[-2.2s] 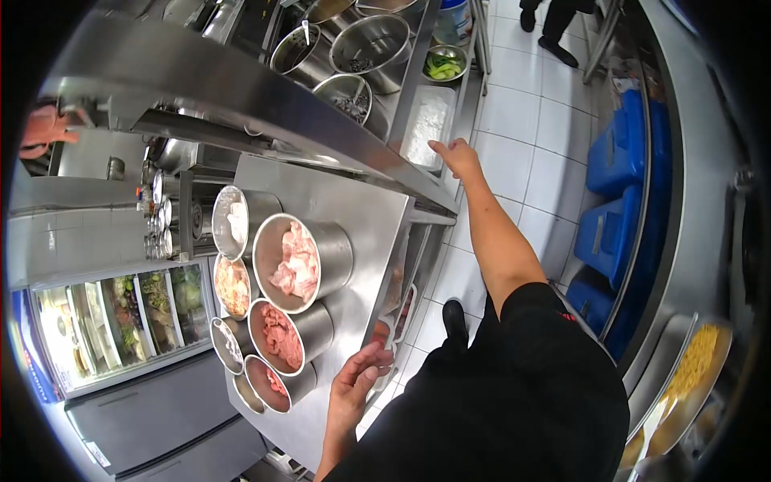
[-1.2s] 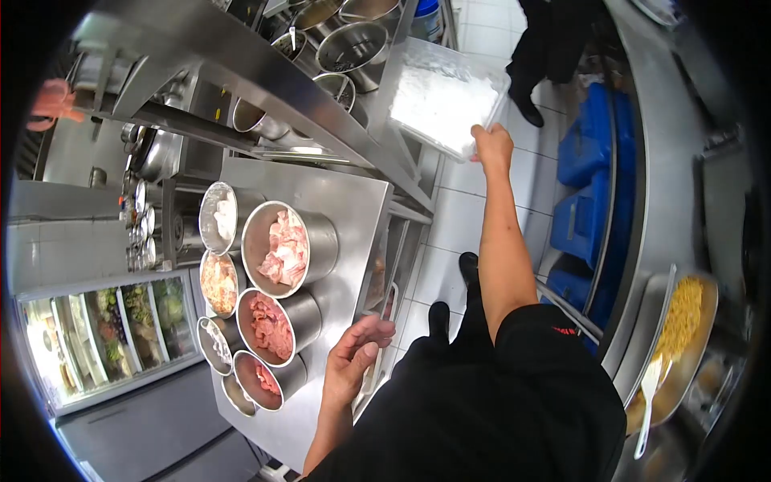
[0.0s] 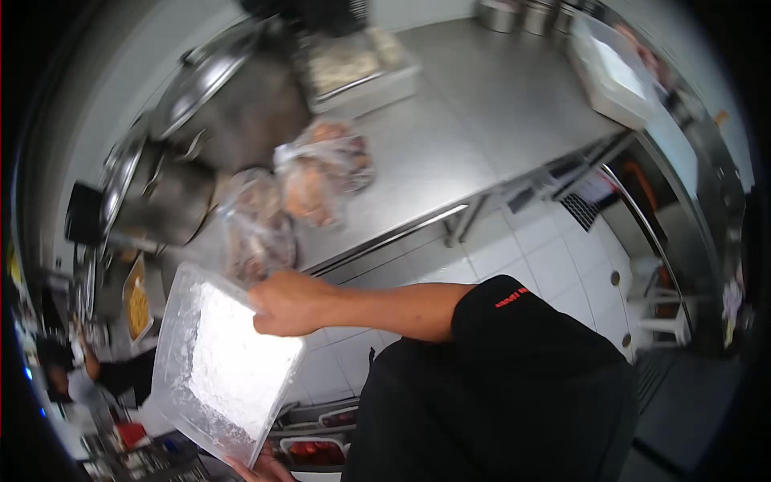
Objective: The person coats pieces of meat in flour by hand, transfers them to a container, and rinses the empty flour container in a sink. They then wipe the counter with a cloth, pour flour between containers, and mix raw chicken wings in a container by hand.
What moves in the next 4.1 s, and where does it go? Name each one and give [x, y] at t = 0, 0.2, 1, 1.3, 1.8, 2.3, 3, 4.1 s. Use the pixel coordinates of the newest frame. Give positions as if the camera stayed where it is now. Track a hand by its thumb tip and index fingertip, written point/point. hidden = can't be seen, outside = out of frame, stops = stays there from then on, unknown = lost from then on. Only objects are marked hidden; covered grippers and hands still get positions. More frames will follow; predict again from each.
clear plastic flour tub: [227, 361] [348, 276] [545, 87] [546, 97] stops
frosted white plastic flour tub: [614, 63] [614, 63] [614, 63] [592, 65] [569, 14] [494, 5] [499, 4] [481, 14]
left hand: [232, 460]/[222, 438] [280, 404]/[264, 368] [529, 99]/[495, 109] [604, 55]/[578, 39] outside/[548, 6] [515, 14]/[503, 11] outside [490, 16]/[477, 13]
right hand: [268, 319]/[277, 308] [432, 239]/[443, 231] [642, 69]/[642, 67] [633, 72]/[632, 72] [619, 4]/outside outside [512, 28]/[512, 25] [521, 7]/[516, 6]

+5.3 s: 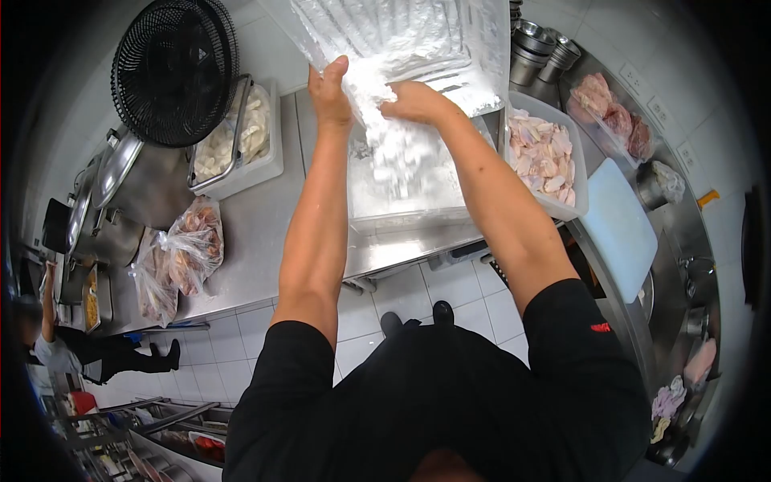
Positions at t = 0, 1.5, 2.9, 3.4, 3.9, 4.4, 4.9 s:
frosted white plastic flour tub: [404, 42] [396, 36] [399, 35] [385, 47] [378, 56] [356, 49] [366, 58]
left hand: [339, 64]/[327, 46] [350, 62]/[339, 44] [325, 74]/[339, 65] [331, 73]/[338, 59] [326, 81]/[332, 68] [308, 79]/[315, 67] [317, 79]/[325, 67]
right hand: [385, 111]/[388, 95] [399, 92]/[398, 88] [406, 100]/[411, 93] [358, 23]/[349, 9] [391, 53]/[379, 48] [406, 40]/[393, 33] [363, 13]/[349, 6]

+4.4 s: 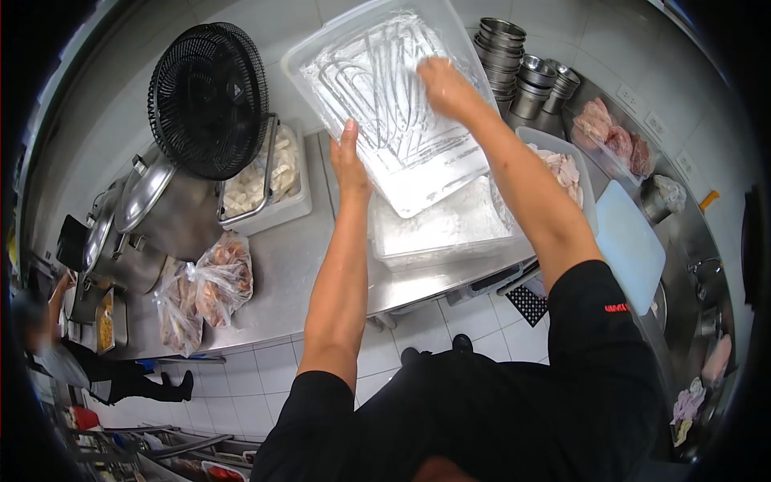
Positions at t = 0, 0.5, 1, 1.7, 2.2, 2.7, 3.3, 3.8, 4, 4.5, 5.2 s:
frosted white plastic flour tub: [392, 96] [401, 106] [416, 110] [400, 110] [402, 95] [417, 89] [410, 90] [407, 92] [404, 92] [461, 84] [680, 292]
left hand: [351, 124]/[352, 111] [359, 124]/[362, 112] [367, 131]/[367, 120] [361, 135]/[358, 124] [367, 138]/[360, 119] [376, 134]/[373, 115] [369, 133]/[345, 104] [366, 126]/[342, 96] [361, 118]/[337, 90] [426, 99]/[420, 87] [690, 296]/[685, 292]
right hand: [433, 88]/[421, 80] [395, 62]/[382, 54] [366, 96]/[358, 91] [460, 132]/[450, 124] [437, 156]/[437, 146] [409, 164]/[407, 155] [420, 166]/[419, 156] [432, 202]/[421, 192] [439, 218]/[428, 210] [549, 211]/[548, 193] [697, 383]/[702, 381]

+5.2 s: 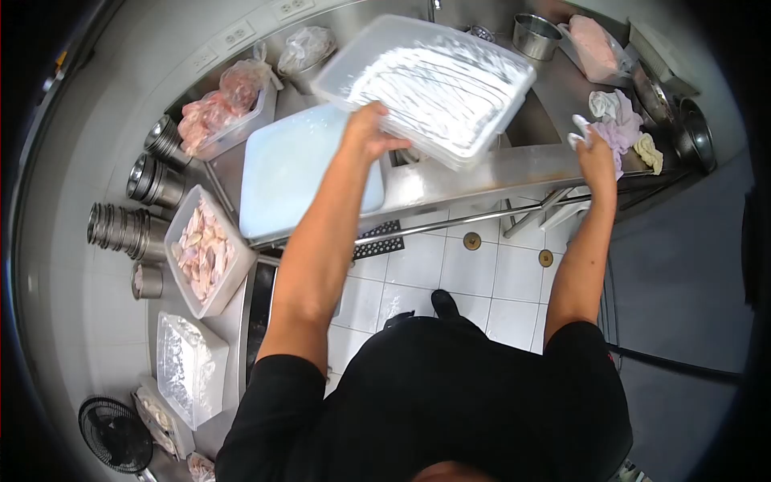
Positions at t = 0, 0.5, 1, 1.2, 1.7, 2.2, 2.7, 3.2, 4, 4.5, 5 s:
frosted white plastic flour tub: [424, 88] [457, 113] [468, 123] [468, 123] [468, 123] [468, 123] [458, 127] [467, 112] [444, 92] [412, 96] [408, 108]
left hand: [388, 109]/[392, 104] [456, 113]/[450, 122] [464, 42]/[459, 28] [453, 39]/[452, 33] [428, 49]/[442, 54] [439, 77]/[439, 81] [443, 84]/[435, 88] [431, 141]/[427, 148] [395, 89]/[382, 85] [392, 42]/[379, 46] [383, 25]/[376, 35]
right hand: [576, 139]/[583, 122] [552, 89]/[550, 73] [476, 94]/[473, 86] [474, 87]/[472, 80] [434, 49]/[430, 65] [438, 68]/[436, 73] [485, 86]/[484, 74] [508, 65]/[505, 56] [508, 89]/[510, 80] [473, 115]/[472, 118] [471, 125]/[475, 128]

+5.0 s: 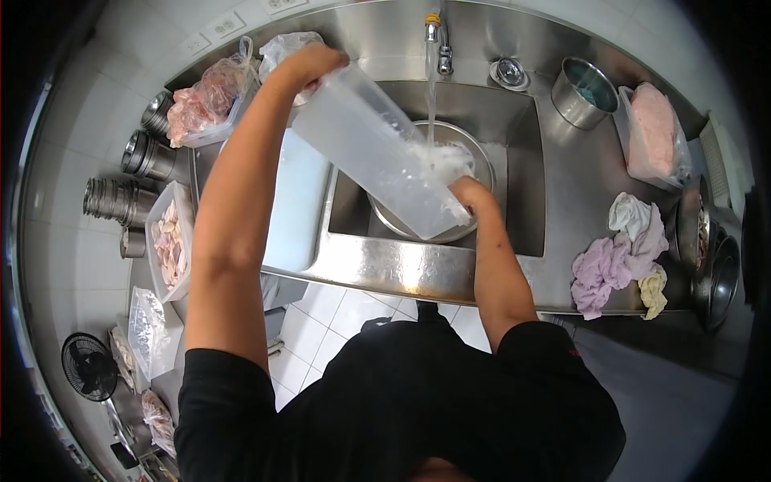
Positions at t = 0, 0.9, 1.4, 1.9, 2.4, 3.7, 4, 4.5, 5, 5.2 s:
frosted white plastic flour tub: [383, 151] [411, 147] [452, 152] [475, 145] [475, 141] [490, 146] [469, 151] [400, 130] [354, 110] [387, 104]
left hand: [345, 60]/[337, 72] [348, 62]/[340, 82] [372, 165]/[371, 170] [418, 171]/[422, 170] [409, 129]/[411, 128] [429, 185]/[429, 183] [387, 145]/[392, 142] [348, 119]/[336, 105] [343, 156]/[318, 86] [338, 191]/[315, 114]
right hand: [446, 192]/[453, 194] [479, 175]/[482, 175] [522, 124]/[528, 122] [527, 175]/[541, 166] [503, 223]/[514, 222] [547, 141]/[564, 125] [538, 163]/[554, 152] [476, 148]/[473, 152] [451, 69]/[452, 54] [463, 75]/[458, 58]

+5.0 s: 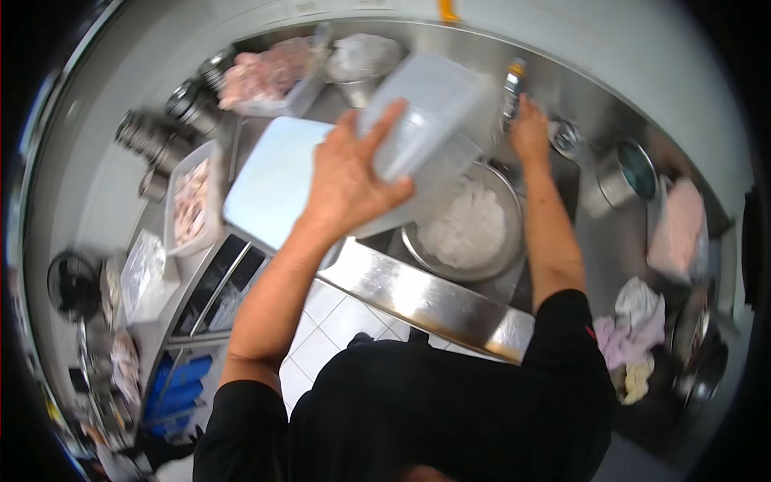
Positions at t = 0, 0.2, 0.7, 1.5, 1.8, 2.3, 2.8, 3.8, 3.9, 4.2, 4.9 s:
clear plastic flour tub: [148, 275] [148, 275] [148, 275] [148, 275] [148, 275] [148, 275] [148, 275] [163, 306] [157, 318] [151, 387] [150, 438]
frosted white plastic flour tub: [416, 133] [436, 139] [483, 221] [247, 204] [228, 201] [228, 201] [228, 201] [228, 201] [228, 201] [228, 201] hidden
left hand: [404, 181]/[401, 106] [390, 214]/[394, 134] [366, 306]/[396, 305] [161, 266]/[162, 243] [96, 326]/[98, 317] [65, 320]/[66, 318] [63, 304]/[64, 304] [132, 358]/[133, 346] [134, 375]/[132, 365] [148, 434]/[144, 430] [155, 468]/[156, 470]
right hand: [515, 120]/[520, 105] [523, 128]/[523, 110] [546, 213]/[556, 196] [231, 234]/[221, 208] [185, 249]/[174, 235] [160, 243]/[171, 230] [154, 256]/[162, 247] [155, 304]/[157, 292] [145, 314]/[146, 303] [132, 370]/[131, 363] [128, 416]/[128, 414]

